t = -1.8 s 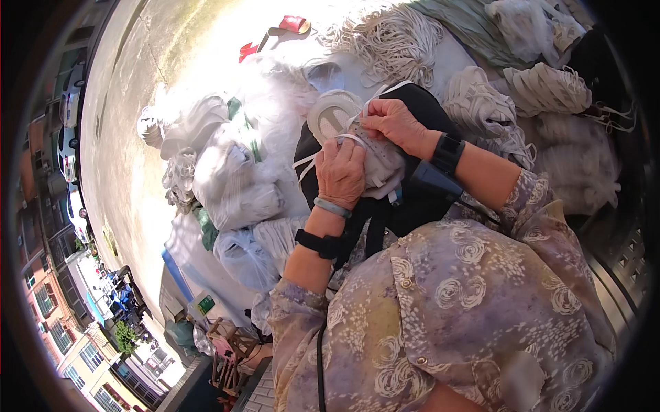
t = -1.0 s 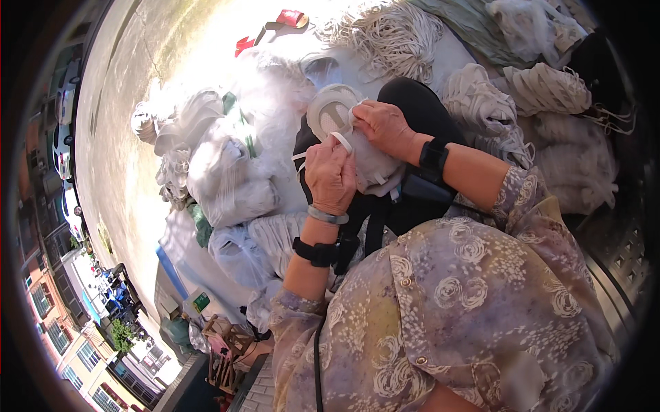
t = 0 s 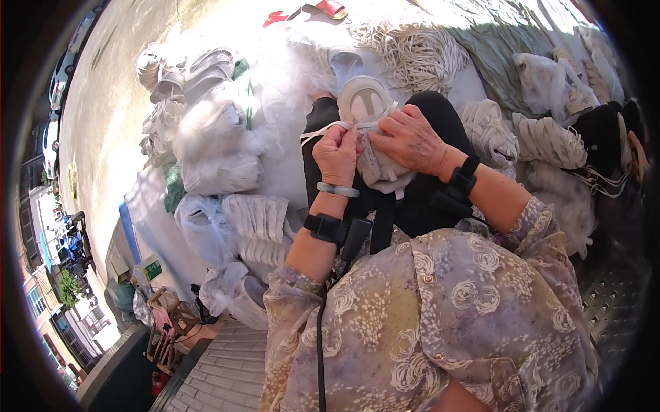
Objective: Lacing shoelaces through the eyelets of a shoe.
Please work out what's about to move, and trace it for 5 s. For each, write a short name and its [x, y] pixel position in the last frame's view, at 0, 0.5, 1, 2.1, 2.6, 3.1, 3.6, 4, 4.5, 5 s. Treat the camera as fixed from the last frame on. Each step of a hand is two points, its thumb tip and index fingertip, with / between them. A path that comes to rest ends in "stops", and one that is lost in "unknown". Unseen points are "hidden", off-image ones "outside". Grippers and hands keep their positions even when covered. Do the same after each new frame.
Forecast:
flat white shoelace: [357, 126] [356, 123] [353, 117] [353, 117] [356, 122] [353, 122] [372, 131] [377, 128] [374, 129] [370, 128]
left hand: [352, 127]/[353, 126] [351, 125]/[350, 129] [356, 123]/[350, 122] [356, 144]/[349, 137] [358, 143]/[361, 132] [360, 141]/[368, 132] [351, 137]/[352, 122] [362, 142]/[357, 128] [334, 123]/[328, 107] [339, 128]/[338, 125]
right hand: [384, 144]/[379, 140] [383, 150]/[374, 132] [380, 135]/[371, 123] [370, 137]/[367, 122] [375, 137]/[370, 122] [376, 137]/[376, 134] [447, 183]/[459, 186] [535, 224]/[536, 229] [434, 152]/[444, 159] [413, 162]/[414, 155]

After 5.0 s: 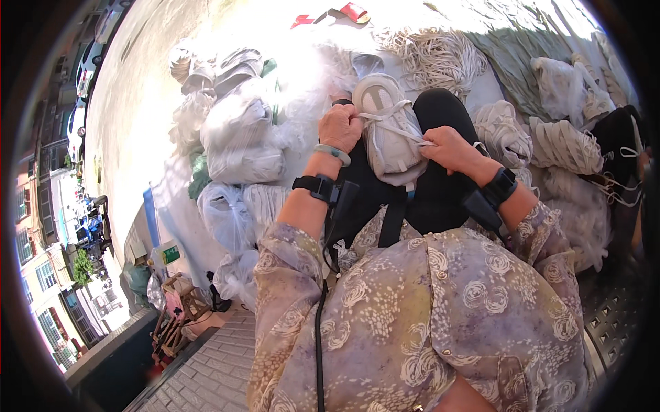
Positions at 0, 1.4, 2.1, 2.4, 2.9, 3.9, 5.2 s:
flat white shoelace: [386, 121] [399, 149] [402, 124] [400, 130] [400, 131] [383, 118] [390, 127]
left hand: [357, 121]/[356, 118] [391, 118]/[350, 87] [399, 119]/[365, 85] [393, 119]/[366, 82] [393, 115]/[392, 113] [233, 254]/[235, 261] [382, 128]/[384, 128]
right hand: [424, 154]/[426, 148] [396, 136]/[392, 103] [412, 124]/[413, 115] [413, 123]/[411, 119] [410, 115]/[401, 115] [405, 126]/[401, 108] [397, 120]/[390, 122]

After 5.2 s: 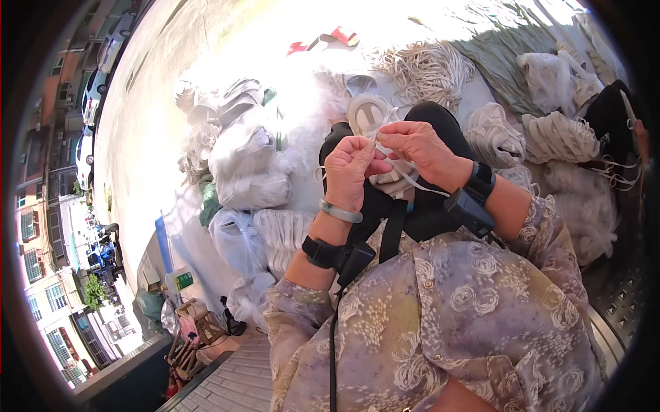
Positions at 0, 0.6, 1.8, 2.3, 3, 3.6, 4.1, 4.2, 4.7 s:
flat white shoelace: [377, 142] [382, 146] [438, 147] [437, 182] [427, 167] stops
left hand: [370, 143]/[373, 144] [373, 141]/[378, 141] [434, 174]/[435, 173] [424, 191]/[418, 191] [423, 194]/[415, 195] [425, 191]/[417, 192] [425, 188]/[417, 189] stops

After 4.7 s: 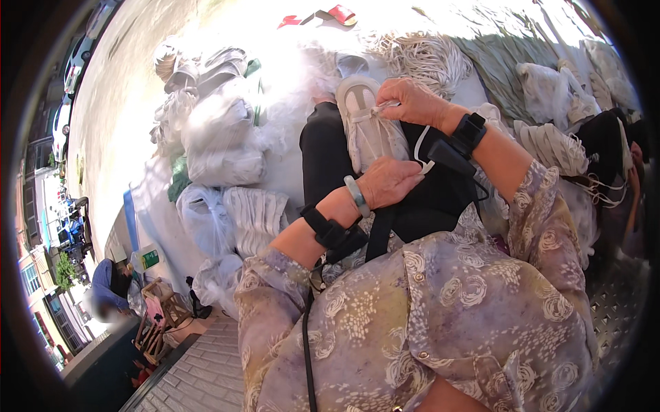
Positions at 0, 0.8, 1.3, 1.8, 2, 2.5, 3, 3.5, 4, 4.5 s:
flat white shoelace: [418, 154] [411, 149] [377, 144] [380, 150] [382, 149] [384, 148] [380, 150] [387, 156] [396, 148] [388, 145]
left hand: [418, 178]/[408, 179] [421, 175]/[411, 177] [419, 193]/[417, 190] [425, 197]/[418, 195] [427, 194]/[421, 193] [429, 188]/[423, 187] [426, 186]/[418, 186] [450, 211]/[442, 229] [446, 214]/[436, 217] [446, 231]/[444, 225]
right hand: [385, 113]/[382, 104] [399, 87]/[396, 83] [368, 114]/[364, 113] [353, 115]/[352, 113] [358, 107]/[361, 105] [358, 118]/[361, 113] [348, 107]/[355, 99] [359, 111]/[365, 95] [394, 120]/[397, 119] [378, 156]/[371, 147]

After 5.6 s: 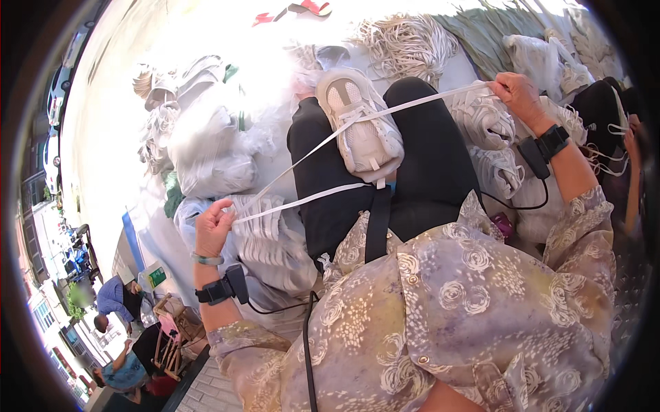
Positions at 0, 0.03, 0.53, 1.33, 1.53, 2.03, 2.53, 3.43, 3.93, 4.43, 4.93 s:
flat white shoelace: [356, 119] [357, 120] [359, 118] [335, 128] [329, 128] [351, 135] [362, 124] [359, 105] [341, 117] stops
left hand: [234, 214]/[232, 202] [228, 215]/[224, 204] [333, 148]/[331, 127] [146, 225]/[148, 222] [116, 245]/[118, 241] [161, 243]/[165, 249] [372, 159]/[368, 163] [370, 131]/[364, 135] [317, 121]/[326, 129] [340, 127]/[347, 136] [331, 121]/[335, 129]
right hand: [492, 86]/[502, 90] [495, 85]/[504, 89] [403, 116]/[389, 106] outside outside [527, 39]/[533, 51] [385, 118]/[386, 126] [374, 105]/[375, 105] [363, 124]/[373, 124] [356, 142]/[366, 141] [366, 122]/[359, 114]

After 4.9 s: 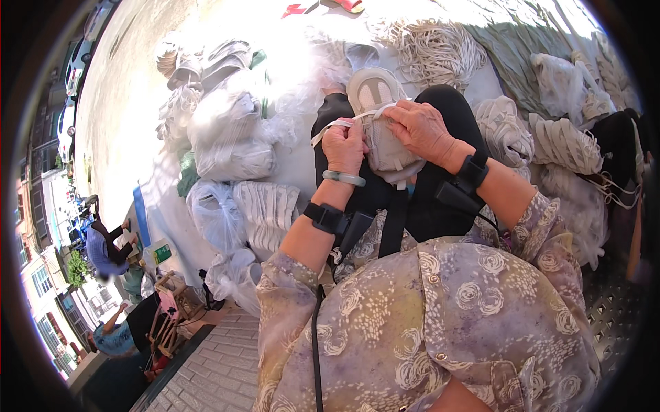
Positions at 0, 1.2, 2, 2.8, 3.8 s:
flat white shoelace: [365, 114] [363, 117] [368, 113] [367, 116] [391, 120]
left hand: [359, 120]/[362, 128] [371, 142]/[362, 124] [372, 132]/[363, 127] [363, 135]/[366, 121] [360, 123]/[339, 108]
right hand: [393, 125]/[388, 116] [378, 131]/[380, 128] [379, 126]/[382, 120] [374, 128]/[374, 123] [519, 216]/[525, 215]

